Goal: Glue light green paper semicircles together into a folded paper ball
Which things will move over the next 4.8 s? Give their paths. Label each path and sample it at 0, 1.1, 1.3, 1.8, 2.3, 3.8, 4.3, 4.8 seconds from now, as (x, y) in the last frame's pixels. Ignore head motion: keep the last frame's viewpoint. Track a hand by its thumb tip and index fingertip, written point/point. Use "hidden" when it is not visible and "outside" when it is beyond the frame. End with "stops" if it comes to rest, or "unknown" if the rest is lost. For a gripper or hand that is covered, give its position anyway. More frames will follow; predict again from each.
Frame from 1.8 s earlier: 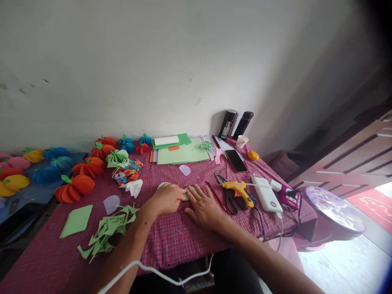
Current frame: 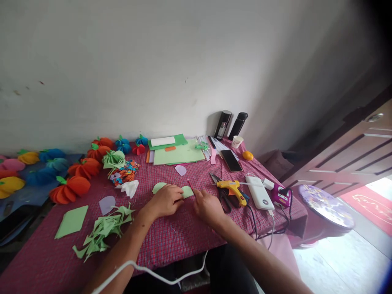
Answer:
red pencil: (193, 189) (196, 193) (188, 193) (186, 194) (184, 203) (210, 192) stops
left hand: (183, 203)/(183, 203) (179, 197)/(184, 198) (181, 185)/(188, 184) (187, 185)/(190, 190) (186, 185)/(191, 188) (164, 193)/(167, 192) (165, 192)/(171, 189) (166, 194)/(173, 189)
right hand: (198, 201)/(195, 193) (199, 200)/(196, 197) (193, 202)/(190, 199) (191, 205)/(187, 199) (191, 210)/(182, 202) (189, 200)/(186, 189) stops

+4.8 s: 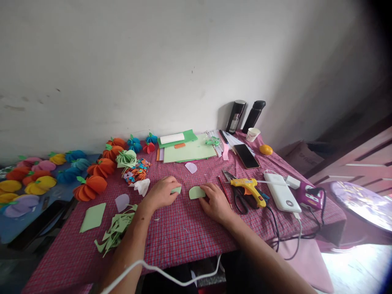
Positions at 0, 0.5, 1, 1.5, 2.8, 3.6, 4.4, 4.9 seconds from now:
yellow hot glue gun: (249, 187) (249, 187) (249, 187) (249, 187) (246, 184) (239, 180) (208, 185) (207, 183)
light green paper semicircle: hidden hidden (178, 188) (174, 186) (182, 184) (181, 207) stops
left hand: (177, 192)/(183, 188) (178, 190)/(184, 187) (175, 189)/(183, 182) (175, 190)/(171, 184) (178, 184)/(179, 188) (178, 201)/(182, 207) stops
right hand: (201, 197)/(198, 188) (202, 197)/(198, 188) (203, 196)/(198, 188) (183, 188)/(183, 186) (249, 187)/(247, 185) (242, 193)/(239, 189) (211, 191)/(212, 192) (210, 191)/(211, 189)

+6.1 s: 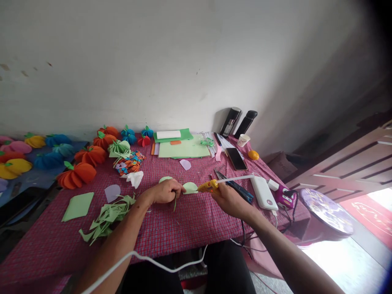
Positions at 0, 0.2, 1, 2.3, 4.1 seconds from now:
yellow hot glue gun: (210, 186) (206, 186) (197, 183) (203, 186) hidden
light green paper semicircle: (175, 203) (175, 201) (175, 198) (177, 197) (187, 184)
left hand: (173, 194)/(176, 200) (172, 194)/(177, 199) (171, 191)/(178, 196) (172, 191)/(180, 195) (183, 182)/(182, 185)
right hand: (213, 193)/(215, 191) (210, 193)/(211, 192) (201, 190)/(201, 188) (206, 192)/(208, 192) unknown

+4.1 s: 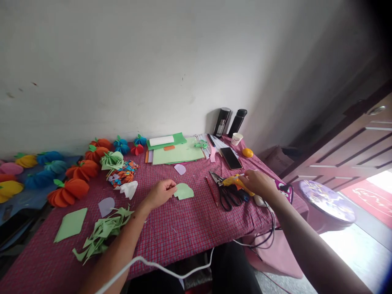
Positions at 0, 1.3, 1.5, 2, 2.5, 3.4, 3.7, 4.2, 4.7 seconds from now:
left hand: (177, 188)/(177, 191) (182, 189)/(178, 194) (182, 190)/(178, 194) (182, 191)/(178, 194) (181, 193)/(178, 193) (179, 201)/(186, 199) (176, 201)/(183, 200) (176, 201)/(180, 202) (178, 199)/(179, 202)

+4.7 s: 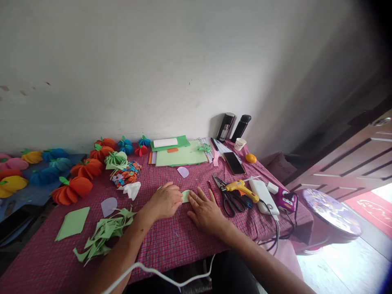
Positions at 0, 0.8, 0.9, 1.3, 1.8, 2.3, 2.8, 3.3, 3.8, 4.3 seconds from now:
light green paper semicircle: hidden hidden hidden hidden hidden (166, 191) (167, 192) (168, 192) (167, 189) (174, 191)
left hand: (181, 202)/(182, 205) (178, 192)/(180, 194) (176, 188)/(178, 189) (182, 198)/(188, 193) (182, 198)/(188, 189) (165, 196)/(163, 188) (164, 195)/(162, 193) (165, 194)/(162, 194) (166, 191)/(166, 189) (173, 188)/(170, 194)
right hand: (187, 213)/(186, 196) (183, 211)/(181, 195) (180, 211)/(179, 196) (187, 212)/(187, 194) (189, 213)/(189, 194) (198, 214)/(192, 211) (197, 214)/(192, 213) (193, 202)/(189, 202) (172, 188)/(173, 192) (205, 195)/(202, 197)

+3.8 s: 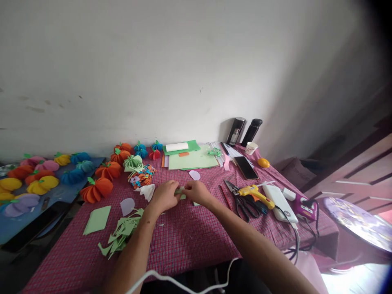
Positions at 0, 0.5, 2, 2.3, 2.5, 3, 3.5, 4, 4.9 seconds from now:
yellow hot glue gun: (254, 193) (254, 193) (258, 188) (248, 186) (237, 185) (211, 191) (209, 191) (215, 189) (220, 197)
light green paper semicircle: (180, 191) (188, 193) (177, 189) (177, 189) (181, 196) (184, 204) stops
left hand: (179, 194)/(180, 191) (187, 191)/(184, 196) (173, 187)/(176, 185) (175, 187)/(174, 190) (179, 193)/(179, 196) (181, 202)/(182, 204) stops
right hand: (185, 191)/(186, 194) (218, 199)/(215, 200) (260, 196)/(261, 197) (245, 197)/(238, 195) (235, 196)/(232, 196) (212, 199)/(207, 197) (210, 199)/(208, 198) (216, 197)/(218, 199) (222, 205)/(218, 204)

